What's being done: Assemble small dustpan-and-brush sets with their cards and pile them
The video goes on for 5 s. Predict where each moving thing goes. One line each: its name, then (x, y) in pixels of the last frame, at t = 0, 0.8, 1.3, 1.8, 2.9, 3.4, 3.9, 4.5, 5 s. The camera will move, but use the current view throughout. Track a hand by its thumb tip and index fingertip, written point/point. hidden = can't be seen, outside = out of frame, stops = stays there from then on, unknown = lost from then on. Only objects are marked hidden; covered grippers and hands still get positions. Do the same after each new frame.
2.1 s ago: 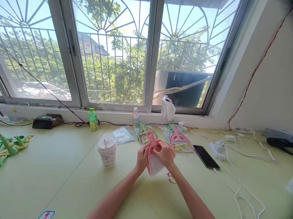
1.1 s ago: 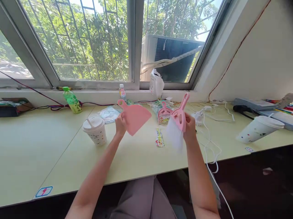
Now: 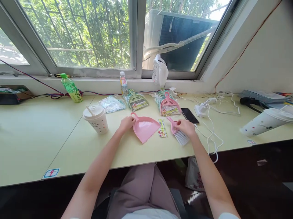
pink dustpan: (146, 128) (153, 135) (154, 134) (149, 127) (139, 117) (134, 111) (137, 111) (142, 111) (143, 111)
pink brush with white bristles: (178, 131) (154, 132) (155, 132) (149, 125) (138, 116) (133, 111) (136, 110) (141, 110) (142, 109)
colorful printed card: (162, 128) (162, 128) (162, 128) (162, 128) (159, 122) (139, 118) (141, 118) (146, 117) (147, 116)
left hand: (136, 119)/(132, 126) (140, 124)/(145, 123) (140, 125)/(145, 124) (140, 116)/(141, 111) (135, 116)/(135, 112) (135, 115)/(133, 111) (138, 118)/(135, 111) (118, 113)/(120, 110) (124, 116)/(126, 116)
right hand: (175, 126)/(178, 126) (150, 125)/(151, 125) (152, 125)/(150, 126) (147, 119)/(148, 120) (161, 123)/(160, 121) (136, 120)/(136, 113) unknown

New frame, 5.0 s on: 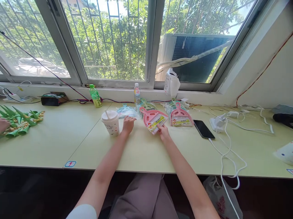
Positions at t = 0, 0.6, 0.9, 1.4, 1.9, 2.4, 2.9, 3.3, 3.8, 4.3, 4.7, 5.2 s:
clear plastic bag: (129, 114) (136, 120) (141, 127) (135, 118) (136, 117) (139, 107) (146, 112) (147, 113) (150, 112) (153, 111) (157, 112) (154, 115)
left hand: (135, 121)/(137, 121) (138, 123)/(140, 120) (142, 131)/(145, 128) (133, 120)/(134, 116) (134, 122)/(137, 119) (139, 119)/(132, 111) (146, 121)/(151, 121) (147, 124)/(149, 119) (149, 123)/(149, 116) (151, 124)/(145, 113) (155, 128)/(152, 117) (152, 124)/(150, 118)
right hand: (156, 124)/(158, 123) (160, 123)/(161, 122) (160, 124)/(162, 122) (158, 127)/(158, 124) (158, 127)/(160, 124) (156, 123)/(158, 120) (154, 124)/(155, 122) (153, 125)/(156, 122) (156, 123)/(158, 120) (159, 122)/(160, 119) (163, 120)/(164, 119) (159, 122)/(160, 121)

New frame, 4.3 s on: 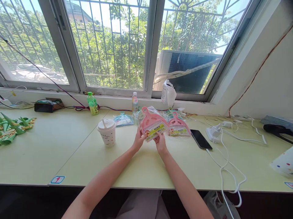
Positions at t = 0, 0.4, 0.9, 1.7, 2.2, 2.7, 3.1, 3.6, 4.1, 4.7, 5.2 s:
pink dustpan: (152, 123) (155, 124) (152, 125) (155, 127) (151, 123) (151, 124) (153, 125) (153, 125) (153, 125) (147, 125) (146, 130)
pink brush with white bristles: (151, 122) (155, 123) (151, 124) (154, 125) (150, 121) (151, 123) (152, 124) (153, 124) (153, 124) (147, 123) (146, 129)
colorful printed card: (155, 131) (158, 132) (155, 135) (156, 135) (153, 131) (154, 132) (155, 132) (156, 133) (156, 133) (148, 131) (147, 135)
clear plastic bag: (151, 120) (155, 122) (152, 124) (155, 127) (151, 124) (152, 126) (153, 127) (154, 127) (154, 127) (148, 127) (147, 132)
left hand: (150, 134)/(143, 122) (154, 138)/(150, 126) (151, 134)/(149, 127) (153, 136)/(149, 126) (148, 131)/(145, 124) (148, 131)/(147, 125) (150, 134)/(152, 132) (150, 134)/(151, 131) (150, 134)/(150, 130) (143, 131)/(143, 124) (140, 130)/(142, 130)
right hand: (157, 131)/(158, 128) (161, 130)/(162, 128) (157, 131)/(158, 130) (164, 129)/(163, 129) (157, 130)/(157, 130) (157, 131)/(157, 131) (158, 132)/(160, 132) (159, 132)/(160, 130) (159, 133)/(160, 130) (166, 129)/(165, 129) (159, 134)/(161, 132)

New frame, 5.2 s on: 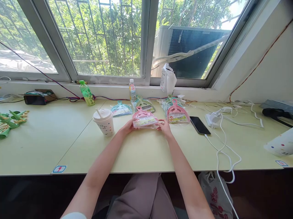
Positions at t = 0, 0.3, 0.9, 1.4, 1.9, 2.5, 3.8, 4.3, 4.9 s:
pink dustpan: (144, 119) (144, 116) (142, 116) (144, 117) (155, 114) (214, 119) (175, 105) (177, 101) (177, 102)
pink brush with white bristles: (144, 117) (144, 115) (142, 115) (145, 116) (155, 113) (215, 119) (175, 105) (176, 101) (176, 102)
colorful printed card: (145, 123) (144, 120) (142, 121) (143, 124) (156, 123) (209, 125) (176, 111) (177, 106) (178, 108)
clear plastic bag: (145, 120) (144, 118) (142, 118) (143, 119) (156, 117) (213, 121) (176, 106) (177, 102) (177, 103)
left hand: (138, 119)/(140, 119) (138, 121)/(139, 121) (137, 122)/(137, 119) (141, 124)/(141, 117) (146, 124)/(146, 114) (171, 128)/(174, 121) (170, 117)/(167, 108) (170, 111)/(167, 104) (170, 114)/(166, 105)
right hand: (157, 123)/(159, 120) (160, 120)/(160, 119) (153, 122)/(152, 120) (155, 121)/(155, 120) (160, 122)/(162, 119) (214, 135)/(217, 133) (184, 115)/(186, 111) (182, 110)/(185, 108) (184, 112)/(186, 109)

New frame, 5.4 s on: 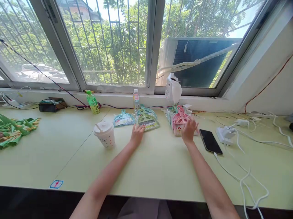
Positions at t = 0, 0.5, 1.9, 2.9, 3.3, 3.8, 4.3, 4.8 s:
green dustpan: (147, 119) (148, 130) (151, 128) (167, 122) (155, 128) (151, 135) (151, 138) (150, 139)
green brush with gray bristles: (146, 118) (147, 128) (151, 127) (166, 120) (154, 126) (151, 134) (150, 138) (179, 153)
colorful printed card: (149, 125) (147, 136) (157, 134) (172, 129) (159, 135) (190, 156) (183, 167) (183, 167)
clear plastic bag: (147, 120) (146, 131) (139, 125) (127, 126) (126, 133) stops
left hand: (143, 131)/(146, 131) (137, 127)/(134, 126) (138, 125)/(141, 126) (123, 123)/(115, 121) (144, 128)/(144, 124) (142, 129)/(145, 129) (146, 132)/(149, 129) (142, 131)/(140, 136)
right hand: (186, 125)/(184, 117) (153, 138)/(150, 140) (159, 132)/(160, 130) (174, 128)/(175, 126) (163, 131)/(163, 128) (195, 151)/(198, 142) (150, 133)/(151, 134) (173, 143)/(177, 146)

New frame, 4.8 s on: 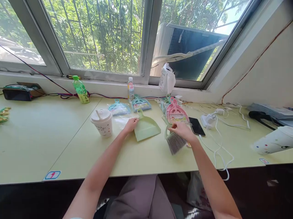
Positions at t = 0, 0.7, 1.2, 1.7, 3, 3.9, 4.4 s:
green dustpan: (146, 127) (156, 135) (157, 138) (156, 137) (150, 123) (146, 118) (147, 118)
green brush with gray bristles: (173, 136) (175, 136) (158, 137) (157, 137) (149, 122) (145, 116) (146, 117)
colorful printed card: (188, 144) (188, 144) (188, 144) (188, 144) (190, 122) (154, 121) (157, 121)
left hand: (139, 119)/(137, 125) (148, 129)/(142, 134) (144, 129)/(148, 124) (143, 128)/(147, 130) (145, 122)/(144, 119) (147, 124)/(141, 116) (147, 123)/(141, 114)
right hand: (168, 129)/(172, 131) (172, 127)/(174, 127) (153, 130)/(154, 129) (151, 131)/(152, 131) (178, 124)/(176, 123) (151, 122)/(149, 120) (152, 123)/(154, 118)

